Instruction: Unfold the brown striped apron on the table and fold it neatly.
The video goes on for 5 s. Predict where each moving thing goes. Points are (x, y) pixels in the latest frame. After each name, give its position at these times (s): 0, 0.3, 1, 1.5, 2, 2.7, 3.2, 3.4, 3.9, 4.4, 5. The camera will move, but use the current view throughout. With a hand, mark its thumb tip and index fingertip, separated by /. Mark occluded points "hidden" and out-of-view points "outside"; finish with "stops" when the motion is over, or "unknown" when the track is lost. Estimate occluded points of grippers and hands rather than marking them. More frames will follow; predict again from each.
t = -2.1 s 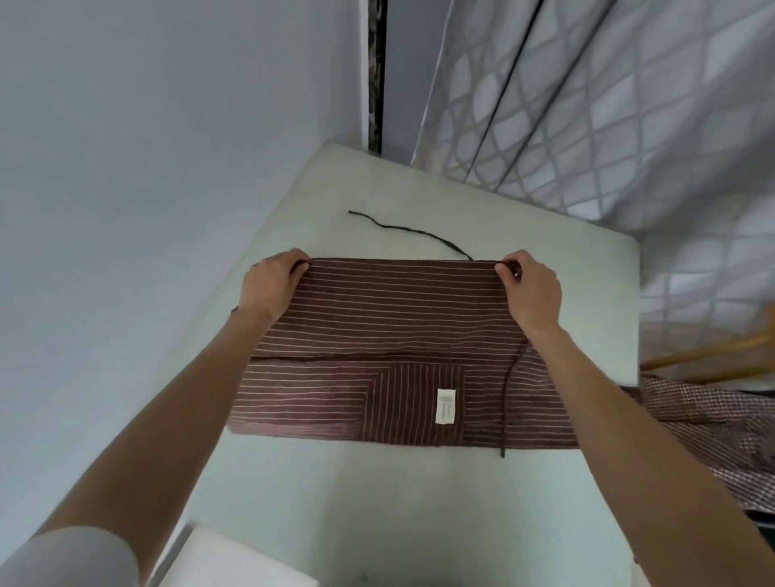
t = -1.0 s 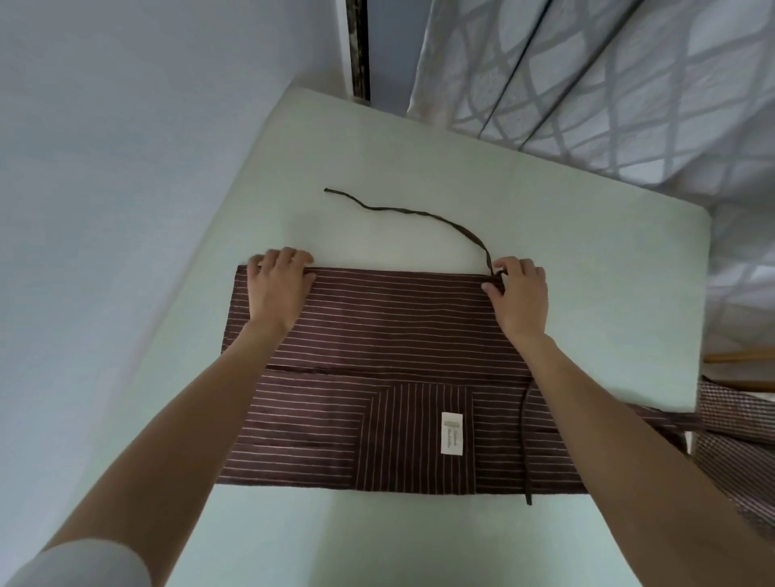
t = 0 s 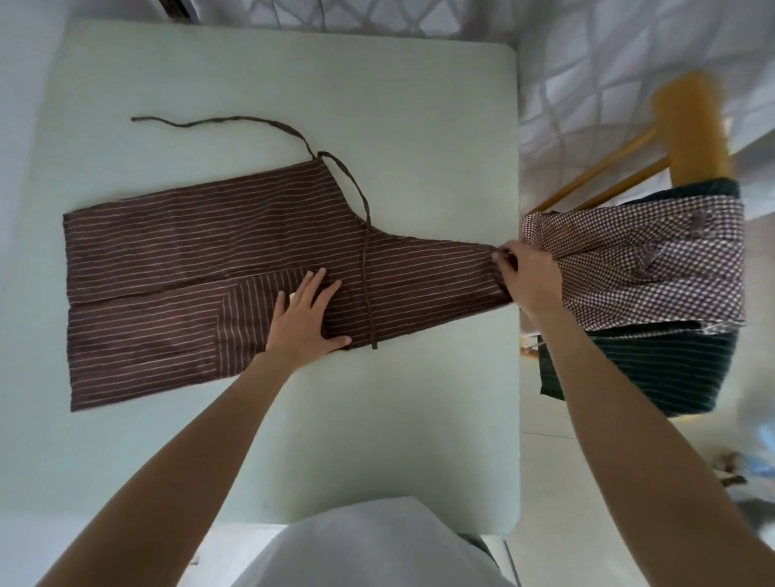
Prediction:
brown striped apron: (279, 272) (286, 271) (307, 271) (295, 272) (281, 276) (242, 295) (283, 272) stops
left hand: (350, 334)/(335, 277) (354, 317)/(338, 279) (457, 229)/(446, 208) (359, 352)/(348, 317) (236, 380)/(223, 353) (125, 294)/(125, 289) (157, 247)/(153, 247) (158, 251)/(154, 250) (310, 275)/(309, 247) (316, 299)/(311, 255) (135, 319)/(134, 302)
right hand: (494, 254)/(499, 252) (506, 249)/(518, 236) (508, 305)/(526, 289) (410, 348)/(399, 326) (353, 346)/(349, 347) (343, 291)/(369, 272) (395, 218)/(399, 216) (389, 204)/(398, 198) (463, 252)/(482, 231) (483, 251)/(483, 218) (237, 315)/(236, 288)

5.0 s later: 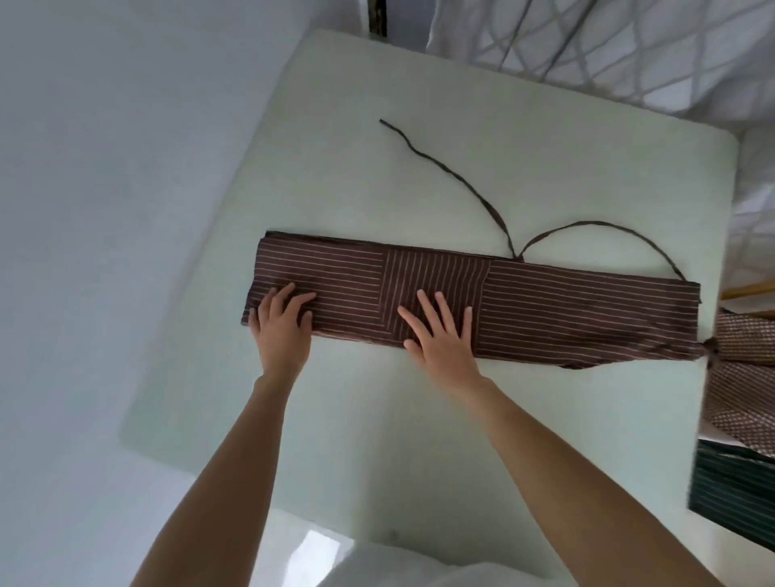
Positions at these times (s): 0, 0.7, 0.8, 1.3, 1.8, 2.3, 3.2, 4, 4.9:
brown striped apron: (460, 305) (463, 332) (473, 335) (546, 320) (545, 329) (590, 332) (593, 348) (593, 364) (600, 335)
left hand: (308, 312)/(308, 295) (295, 307)/(291, 302) (357, 307)/(356, 298) (607, 364)/(609, 349) (489, 382)/(427, 342) (479, 379)/(492, 356) (492, 299)/(502, 281) (531, 435)/(523, 430) (573, 276)/(565, 269)
right hand: (408, 337)/(404, 308) (450, 396)/(437, 375) (455, 396)/(440, 370) (673, 400)/(663, 381) (593, 340)/(616, 331) (680, 354)/(708, 331) (565, 417)/(556, 384) (624, 424)/(619, 389) (658, 375)/(655, 375)

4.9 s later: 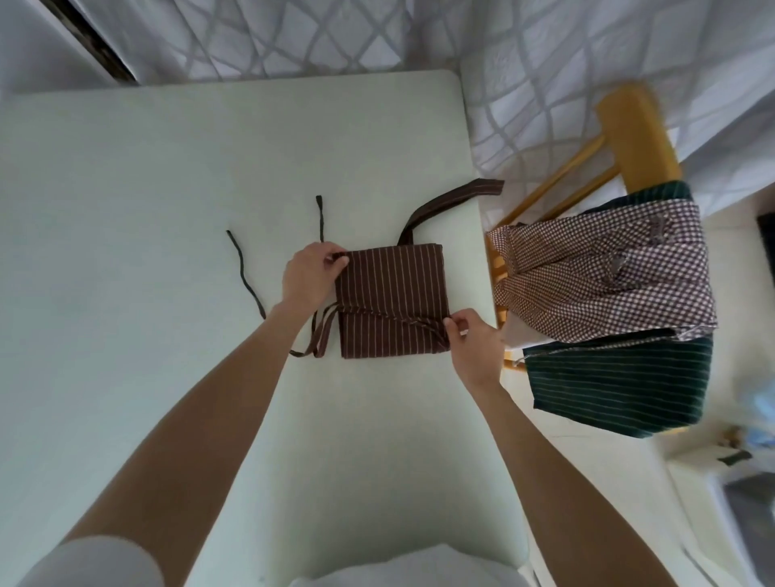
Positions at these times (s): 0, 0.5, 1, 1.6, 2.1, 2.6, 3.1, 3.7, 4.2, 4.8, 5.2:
brown striped apron: (392, 300) (392, 300) (391, 274) (385, 335) (380, 376) (380, 367) (397, 398) (395, 400) (422, 356) (328, 506) (332, 514)
left hand: (345, 256)/(342, 251) (369, 368)/(363, 298) (353, 269)/(334, 272) (369, 338)/(366, 309) (393, 398)/(378, 349) (374, 394)/(357, 341) (384, 419)/(374, 394) (397, 421)/(380, 386) (336, 466)/(350, 462) (299, 539)/(303, 515) (288, 570)/(283, 562)
right hand: (450, 316)/(453, 316) (442, 356)/(429, 315) (430, 254)/(437, 253) (417, 358)/(424, 360) (397, 397)/(394, 366) (387, 395)/(390, 345) (408, 436)/(417, 385) (403, 414)/(408, 384) (417, 388)/(430, 370) (337, 556)/(343, 521) (338, 551)/(351, 517)

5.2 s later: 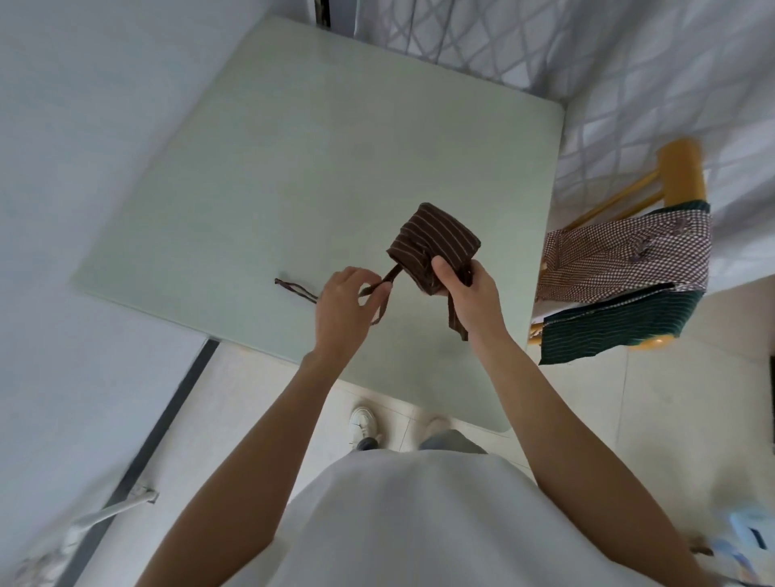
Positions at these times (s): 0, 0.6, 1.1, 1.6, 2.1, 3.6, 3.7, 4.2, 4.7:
brown striped apron: (434, 247) (465, 288) (476, 222) (457, 294) (382, 278) (408, 276) (408, 277) (409, 277) (405, 283)
left hand: (384, 282)/(377, 285) (438, 250)/(446, 247) (435, 270)/(448, 262) (429, 254)/(426, 255) (363, 269)/(362, 260) (381, 314)/(375, 307) (382, 314)/(372, 311) (359, 287)/(356, 297) (382, 298)/(384, 289)
right hand: (436, 258)/(441, 259) (482, 294)/(460, 256) (493, 230)/(471, 203) (463, 303)/(461, 279) (376, 282)/(385, 262) (392, 289)/(391, 289) (380, 285)/(386, 283) (377, 276)/(376, 281) (382, 291)/(378, 291)

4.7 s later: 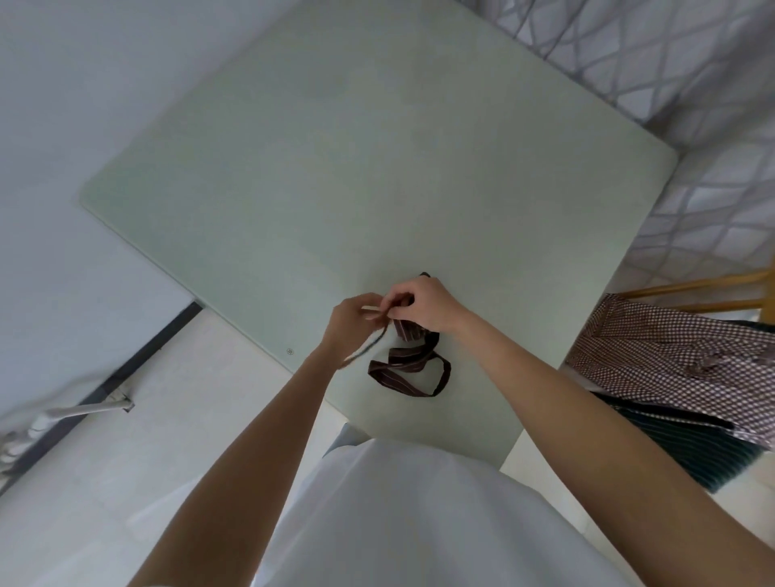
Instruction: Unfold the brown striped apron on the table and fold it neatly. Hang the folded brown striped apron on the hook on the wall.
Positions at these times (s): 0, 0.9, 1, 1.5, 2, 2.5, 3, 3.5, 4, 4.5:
brown striped apron: (414, 312) (409, 319) (406, 318) (404, 315) (409, 316) (418, 337) (331, 426) (139, 358) outside hidden
left hand: (385, 318)/(390, 309) (382, 317)/(380, 313) (377, 319)/(378, 317) (359, 324)/(361, 322) (404, 387)/(405, 370) (401, 421)/(395, 405) (337, 308)/(327, 307) outside unknown
right hand: (387, 312)/(382, 311) (393, 316)/(387, 310) (391, 316)/(386, 308) (414, 310)/(413, 308) (447, 375)/(440, 362) (463, 401)/(467, 403) (401, 286)/(397, 235) outside unknown

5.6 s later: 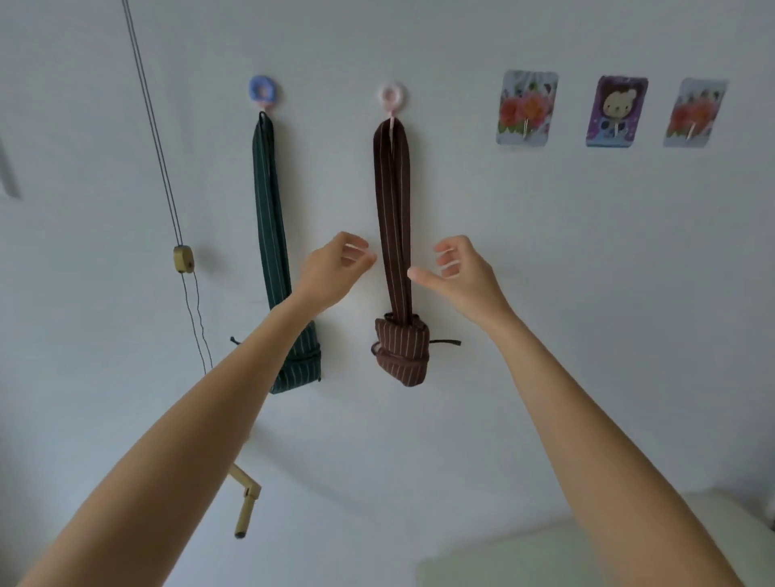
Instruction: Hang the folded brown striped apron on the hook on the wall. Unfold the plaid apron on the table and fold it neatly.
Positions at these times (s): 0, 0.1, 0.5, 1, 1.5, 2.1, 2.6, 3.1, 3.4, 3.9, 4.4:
left hand: (374, 254)/(366, 246) (383, 307)/(379, 292) (380, 347)/(377, 335) (383, 336)/(373, 323) (496, 556)/(505, 546) unknown
right hand: (411, 271)/(434, 251) (403, 333)/(433, 302) (413, 349)/(406, 333) (424, 341)/(426, 316) outside unknown

